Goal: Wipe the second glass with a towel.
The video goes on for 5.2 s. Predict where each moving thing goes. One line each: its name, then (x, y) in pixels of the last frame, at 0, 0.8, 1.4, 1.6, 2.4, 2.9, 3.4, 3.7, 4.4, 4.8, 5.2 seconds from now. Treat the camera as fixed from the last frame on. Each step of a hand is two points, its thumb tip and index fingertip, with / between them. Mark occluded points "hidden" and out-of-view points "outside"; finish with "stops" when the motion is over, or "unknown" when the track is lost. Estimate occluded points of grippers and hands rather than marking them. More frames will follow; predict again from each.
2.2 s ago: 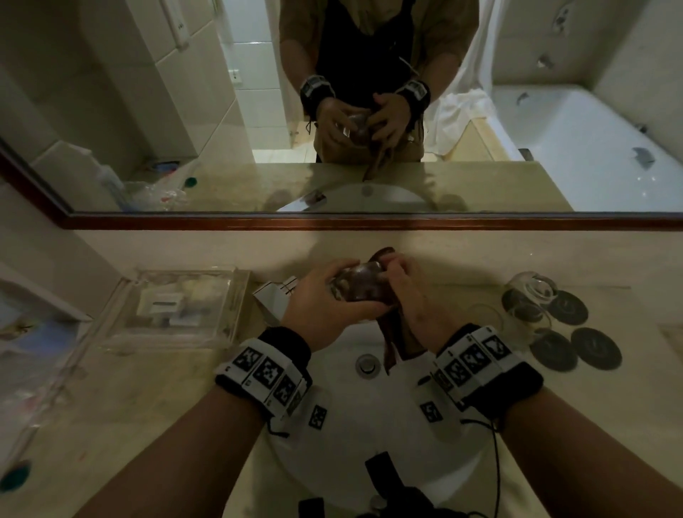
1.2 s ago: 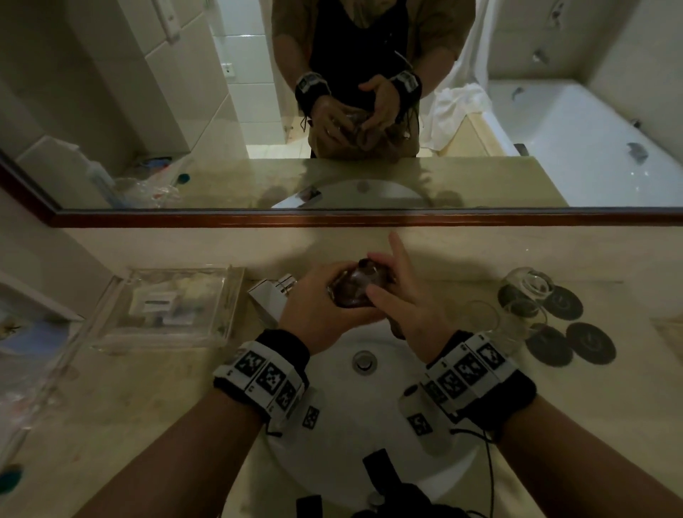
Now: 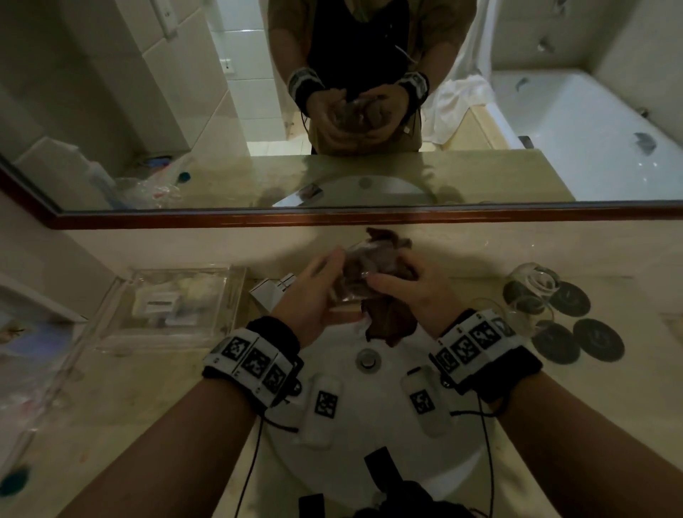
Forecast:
clear drinking glass: (365, 271) (361, 269) (366, 273) (363, 265) (374, 265) (375, 266) (375, 269) (379, 266) (372, 264) stops
brown towel: (386, 290) (383, 291) (375, 302) (379, 281) (386, 259) (390, 258) (388, 256) (387, 272) (386, 252) (378, 280) (377, 272)
left hand: (348, 249)/(353, 253) (358, 257)/(350, 246) (368, 257)/(361, 247) (356, 242)/(351, 232) (348, 238)/(358, 249) (357, 246)/(369, 244) (359, 247)/(370, 248) (372, 261)/(370, 241) (360, 247)/(366, 241) (373, 267)/(366, 244) (362, 261)/(359, 242)
right hand: (362, 273)/(364, 258) (371, 263)/(372, 236) (367, 261)/(379, 241) (366, 270)/(382, 233) (371, 273)/(379, 237) (374, 266)/(387, 240) (378, 269)/(388, 235) (375, 262)/(389, 236) (372, 258)/(383, 234) (374, 258)/(383, 239) (373, 254)/(381, 240)

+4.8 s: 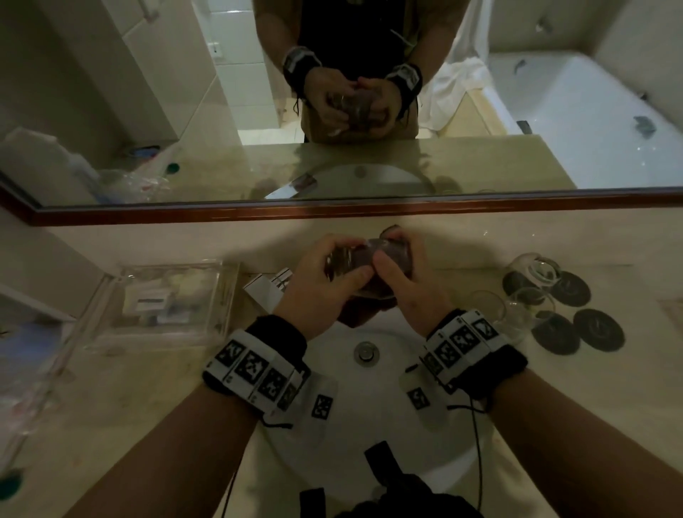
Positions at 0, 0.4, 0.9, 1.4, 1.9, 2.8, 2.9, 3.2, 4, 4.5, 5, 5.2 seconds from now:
clear drinking glass: (369, 266) (367, 265) (369, 271) (367, 268) (367, 269) (370, 262) (369, 261) (369, 258) (369, 250) (370, 248) (354, 240) (356, 240)
brown towel: (376, 278) (375, 269) (380, 270) (380, 263) (382, 260) (378, 263) (378, 262) (380, 253) (386, 243) (385, 238) (369, 237) (367, 239)
left hand: (371, 264)/(363, 240) (359, 258)/(355, 238) (351, 260)/(349, 246) (350, 255)/(347, 246) (341, 245)/(357, 251) (360, 258)/(351, 239) (354, 255)/(350, 238) (354, 249)/(348, 236) (348, 223)/(366, 231) (346, 223)/(365, 228) (351, 233)/(337, 218) (354, 237)/(336, 217)
right hand: (372, 254)/(381, 233) (371, 250)/(379, 235) (375, 256)/(381, 240) (372, 256)/(381, 232) (360, 266)/(386, 230) (377, 239)/(390, 227) (370, 239)/(386, 224) (372, 250)/(385, 220) (374, 240)/(392, 214) (370, 236)/(383, 209) (374, 228)/(387, 200) (372, 226)/(394, 197)

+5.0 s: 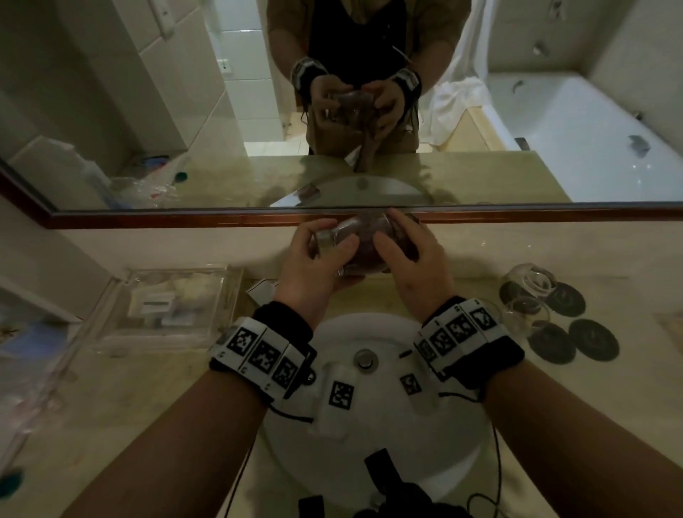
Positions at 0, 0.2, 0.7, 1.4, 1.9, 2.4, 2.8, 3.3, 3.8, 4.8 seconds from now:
clear drinking glass: (355, 245) (357, 245) (356, 245) (364, 252) (364, 251) (370, 255) (369, 263) (362, 271) (356, 260) (359, 254)
brown towel: (369, 242) (368, 244) (370, 243) (372, 251) (377, 250) (382, 252) (383, 257) (378, 265) (388, 246) (379, 243)
left hand: (353, 238)/(340, 223) (355, 242)/(339, 223) (351, 234)/(340, 219) (337, 223)/(349, 223) (351, 235)/(349, 227) (356, 230)/(355, 229) (338, 232)/(360, 241) (352, 260)/(354, 237) (350, 255)/(348, 232) (353, 238)/(353, 227)
right hand: (374, 233)/(387, 208) (372, 232)/(394, 205) (358, 251)/(390, 199) (350, 281)/(367, 222) (346, 280)/(371, 215) (355, 273)/(376, 212) (357, 292)/(390, 214) (373, 266)/(369, 226) (388, 254)/(397, 218) (369, 250)/(389, 192)

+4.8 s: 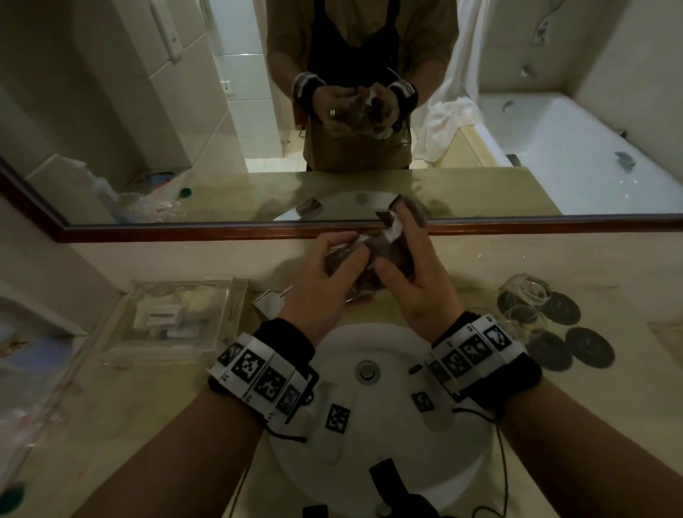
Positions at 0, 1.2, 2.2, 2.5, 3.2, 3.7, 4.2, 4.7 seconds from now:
brown towel: (385, 252) (379, 256) (379, 262) (374, 262) (376, 264) (374, 262) (378, 266) (379, 265)
left hand: (360, 248)/(360, 237) (355, 239)/(356, 238) (356, 230)/(360, 226) (353, 234)/(359, 234) (360, 239)/(360, 239) (355, 226)/(364, 235) (362, 232)/(373, 238) (361, 242)/(365, 240)
right hand: (376, 258)/(394, 205) (387, 253)/(392, 216) (393, 229)/(377, 236) (390, 235)/(376, 225) (393, 243)/(380, 228) (393, 238)/(376, 231) (399, 237)/(380, 235) (395, 230)/(376, 232)

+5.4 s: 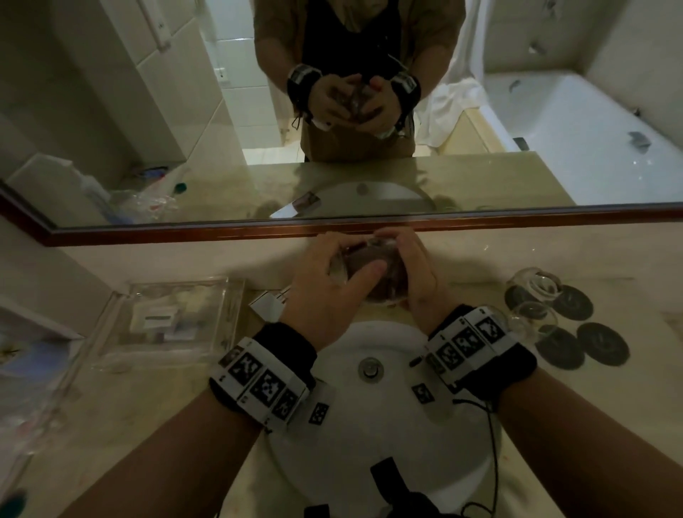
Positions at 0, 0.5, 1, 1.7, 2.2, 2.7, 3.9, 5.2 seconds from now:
left hand: (383, 259)/(370, 240) (360, 236)/(362, 240) (373, 237)/(360, 225) (353, 233)/(349, 230) (337, 218)/(364, 229) (382, 269)/(364, 235) (347, 229)/(380, 262) (387, 258)/(378, 236)
right hand: (395, 239)/(375, 240) (397, 236)/(378, 230) (399, 219)/(375, 222) (395, 222)/(374, 217) (406, 219)/(379, 212) (416, 218)/(393, 231) (376, 248)/(371, 234) (406, 232)/(384, 234)

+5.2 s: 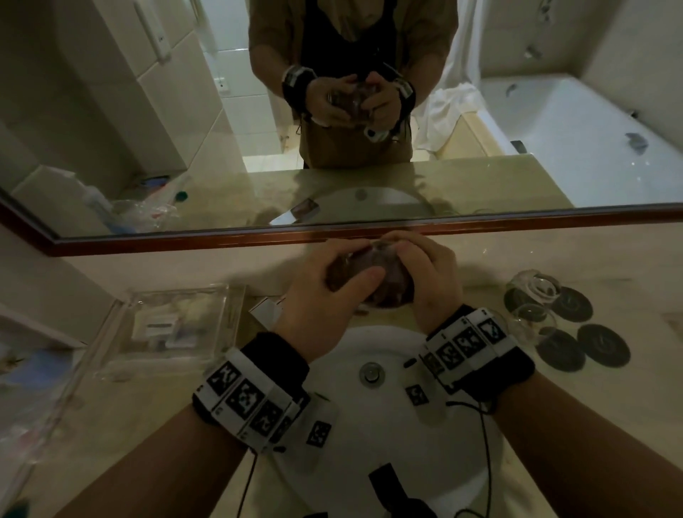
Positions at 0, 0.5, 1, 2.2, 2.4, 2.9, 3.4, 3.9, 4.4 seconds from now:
clear drinking glass: (370, 274) (372, 268) (381, 272) (383, 279) (371, 293) (307, 301) (271, 315) (319, 296) (466, 277)
brown towel: (380, 273) (383, 270) (391, 270) (396, 280) (379, 295) (328, 292) (286, 319) (328, 298) (473, 272)
left hand: (382, 264)/(373, 242) (373, 232)/(368, 220) (403, 277)/(379, 240) (394, 267)/(378, 247) (360, 248)/(374, 257) (305, 328)/(291, 269) (274, 280)/(275, 268) (286, 239)/(340, 243) (509, 286)/(458, 227)
right hand: (401, 238)/(380, 240) (404, 231)/(388, 221) (410, 234)/(390, 233) (410, 228)/(399, 251) (394, 250)/(380, 241) (347, 230)/(322, 273) (296, 271)/(300, 270) (353, 242)/(346, 224) (506, 223)/(466, 231)

